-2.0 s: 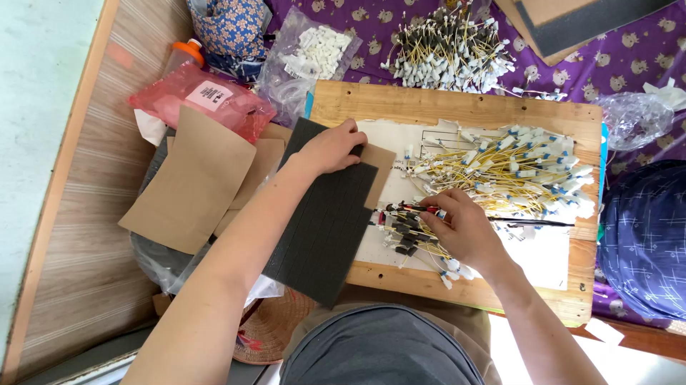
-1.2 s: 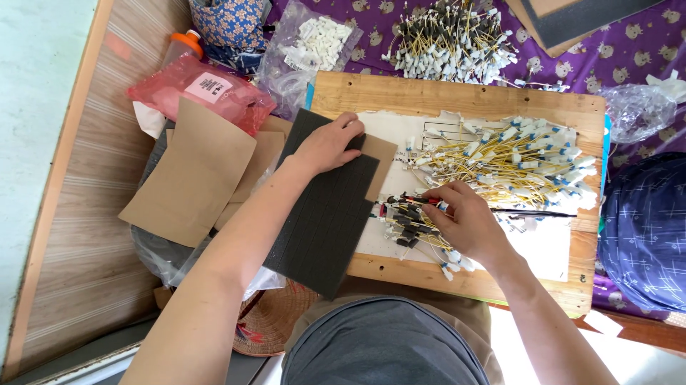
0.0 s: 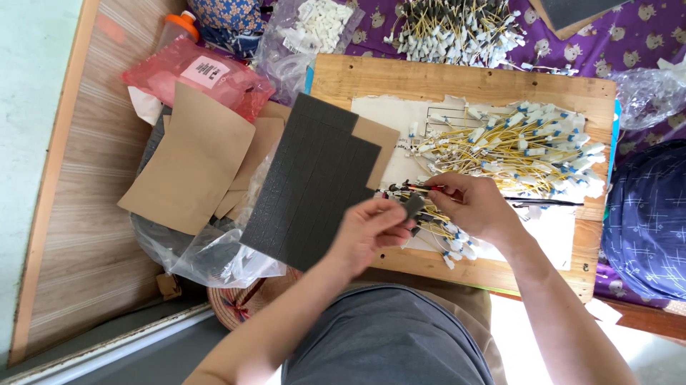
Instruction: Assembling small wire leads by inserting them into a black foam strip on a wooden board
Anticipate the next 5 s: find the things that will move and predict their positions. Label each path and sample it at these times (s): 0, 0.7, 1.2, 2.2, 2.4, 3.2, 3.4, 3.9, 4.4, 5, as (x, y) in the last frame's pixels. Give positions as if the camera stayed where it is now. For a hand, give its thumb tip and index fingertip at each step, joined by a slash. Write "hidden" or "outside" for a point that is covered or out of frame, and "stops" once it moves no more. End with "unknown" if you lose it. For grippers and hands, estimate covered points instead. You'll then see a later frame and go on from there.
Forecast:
small black foam square: (412, 205) (422, 195) (429, 190) (431, 206) (434, 210) hidden hidden hidden hidden hidden
yellow wire lead with white connectors: (428, 188) (430, 189) (439, 192) (434, 208) (440, 212) (433, 205) hidden hidden hidden hidden
left hand: (402, 212)/(401, 208) (420, 198)/(415, 206) (419, 202)/(437, 221) (393, 173)/(426, 172) (423, 208)/(428, 174) (418, 212)/(426, 205) stops
right hand: (435, 197)/(427, 190) (437, 199)/(428, 191) (445, 186)/(444, 185) (448, 214)/(443, 214) (448, 216)/(448, 219) (517, 171)/(508, 166) (511, 180)/(504, 142) (514, 169)/(509, 131) (520, 167)/(497, 152) (499, 164)/(504, 164)

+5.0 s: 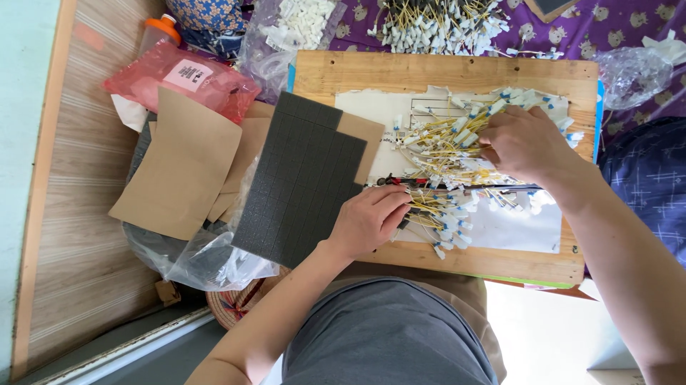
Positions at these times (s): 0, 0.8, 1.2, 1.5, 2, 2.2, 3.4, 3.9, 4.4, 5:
bunch of yellow wire leads: (488, 144) (557, 108) (503, 188) (514, 178) (552, 170) (507, 204) (509, 191) (503, 206) (462, 201) (444, 181)
yellow wire lead with white connectors: hidden hidden (525, 265) (486, 259) (466, 314) (430, 236) (421, 204) (424, 212) (412, 191) (406, 181)
left hand: (406, 206)/(409, 199) (406, 204)/(408, 196) (400, 164)/(401, 125) (420, 202)/(427, 183) (456, 302)/(470, 295) (434, 232)/(442, 228) (406, 204)/(425, 187) (418, 217)/(427, 211) (397, 193)/(400, 191) (388, 180)/(388, 178)
right hand: (483, 151)/(489, 152) (561, 103)/(553, 115) (469, 186)/(482, 207) (498, 142)/(484, 153) (542, 137)/(512, 135) (492, 170)/(463, 157) (478, 177)/(462, 158) (482, 199)/(451, 172) (437, 197)/(418, 190) (418, 181)/(420, 173)

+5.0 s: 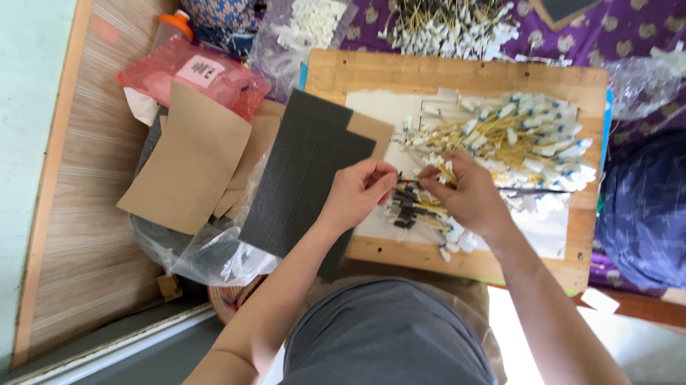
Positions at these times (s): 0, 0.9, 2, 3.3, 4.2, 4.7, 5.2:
small black foam square: hidden (343, 118) (339, 109) (415, 190) (415, 188) stops
left hand: (394, 178)/(394, 177) (342, 132)/(348, 113) (344, 124)/(332, 112) (415, 200)/(407, 202) (414, 197)/(406, 201) (413, 187)/(405, 199) (418, 189)/(417, 213)

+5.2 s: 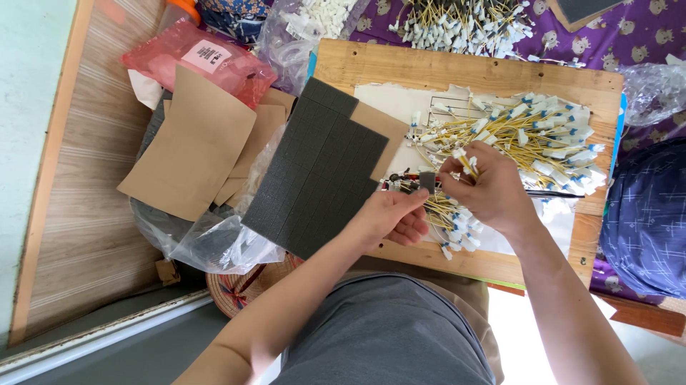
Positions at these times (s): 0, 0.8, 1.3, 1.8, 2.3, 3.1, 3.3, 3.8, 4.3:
bunch of yellow wire leads: (471, 173) (496, 200) (496, 201) (481, 216) (520, 223) (457, 177) stops
yellow wire lead with white connectors: (436, 182) (433, 196) (433, 198) (435, 207) (439, 197) hidden hidden hidden hidden
small black foam square: (427, 183) (432, 195) (437, 193) (433, 205) hidden hidden hidden hidden hidden
small black foam square: hidden hidden hidden hidden hidden hidden hidden (352, 104) (338, 97)
left hand: (428, 189)/(425, 213) (442, 209)/(439, 173) (428, 213)/(429, 151) (439, 214)/(444, 177) (427, 212)/(433, 196) (402, 170)/(398, 177) (386, 157)/(387, 162) (356, 116)/(353, 98) (342, 106)/(341, 85)
right hand: (442, 178)/(446, 176) (451, 203)/(454, 198) (452, 203)/(452, 202) (446, 210)/(439, 213) (499, 195)/(472, 194) (426, 179)/(432, 174) (429, 183)/(435, 174) stops

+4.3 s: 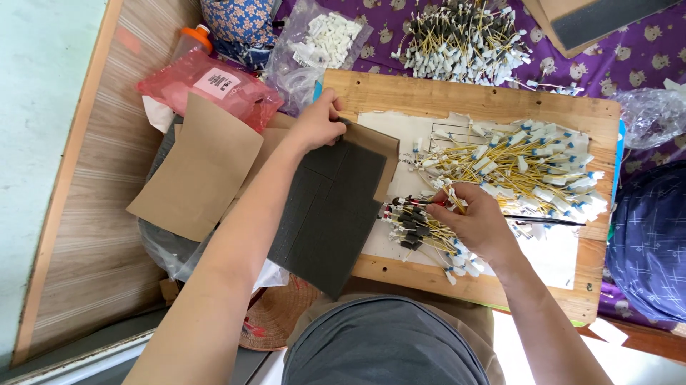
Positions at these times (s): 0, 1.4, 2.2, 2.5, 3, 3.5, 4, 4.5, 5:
black foam sheet on brown backing: (325, 207) (320, 190) stops
bunch of yellow wire leads: (453, 201) (455, 200) (457, 202) (480, 210) (482, 227) (470, 232) (473, 231) (469, 241) (527, 224)
yellow wire lead with white connectors: (426, 201) (427, 202) (429, 207) (429, 212) (426, 219) (431, 226) (430, 226) (428, 234) (429, 227)
small black foam square: (339, 124) (423, 213) (426, 209) (433, 196) (428, 217) (425, 221) (427, 222) (426, 230) hidden
left hand: (342, 132)/(342, 112) (421, 219)/(420, 214) (416, 209)/(411, 226) (393, 196)/(432, 207) (428, 225)/(424, 209) (408, 219)/(416, 183) (426, 229)/(422, 185) (429, 239)/(441, 197) (418, 226)/(420, 225)
right hand: (429, 205)/(433, 202) (430, 209)/(433, 201) (437, 205)/(441, 201) (441, 222)/(448, 218) (441, 229)/(446, 224) (439, 237)/(445, 235) (441, 234)/(442, 235) (440, 237)/(436, 240) (512, 188)/(481, 199)

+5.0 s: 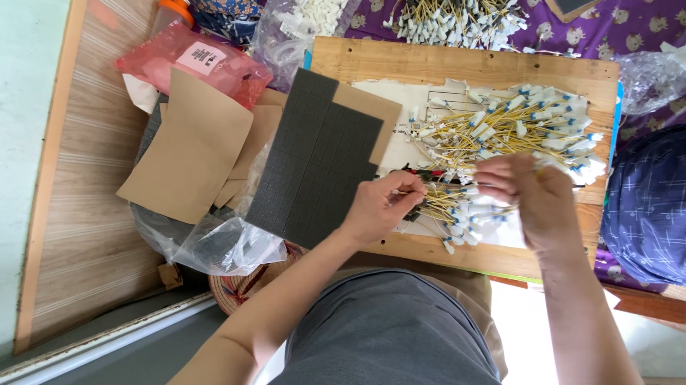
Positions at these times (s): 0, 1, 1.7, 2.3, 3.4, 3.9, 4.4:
bunch of yellow wire leads: (531, 187) (454, 172) (447, 172) (447, 173) (449, 173) stops
small black foam square: hidden hidden (330, 87) (334, 83) (312, 101) (393, 179) (421, 181)
left hand: (419, 195)/(422, 194) (404, 167)/(400, 168) (337, 97)/(323, 79) (329, 87)/(322, 80) (308, 98)/(318, 89) (389, 189)/(393, 167) (423, 185)/(419, 185)
right hand: (516, 151)/(484, 165) (425, 179)/(432, 172) (428, 181)/(439, 180) (430, 181)/(438, 179) (429, 183)/(436, 178) (433, 179)/(435, 164) (435, 180)/(436, 165)

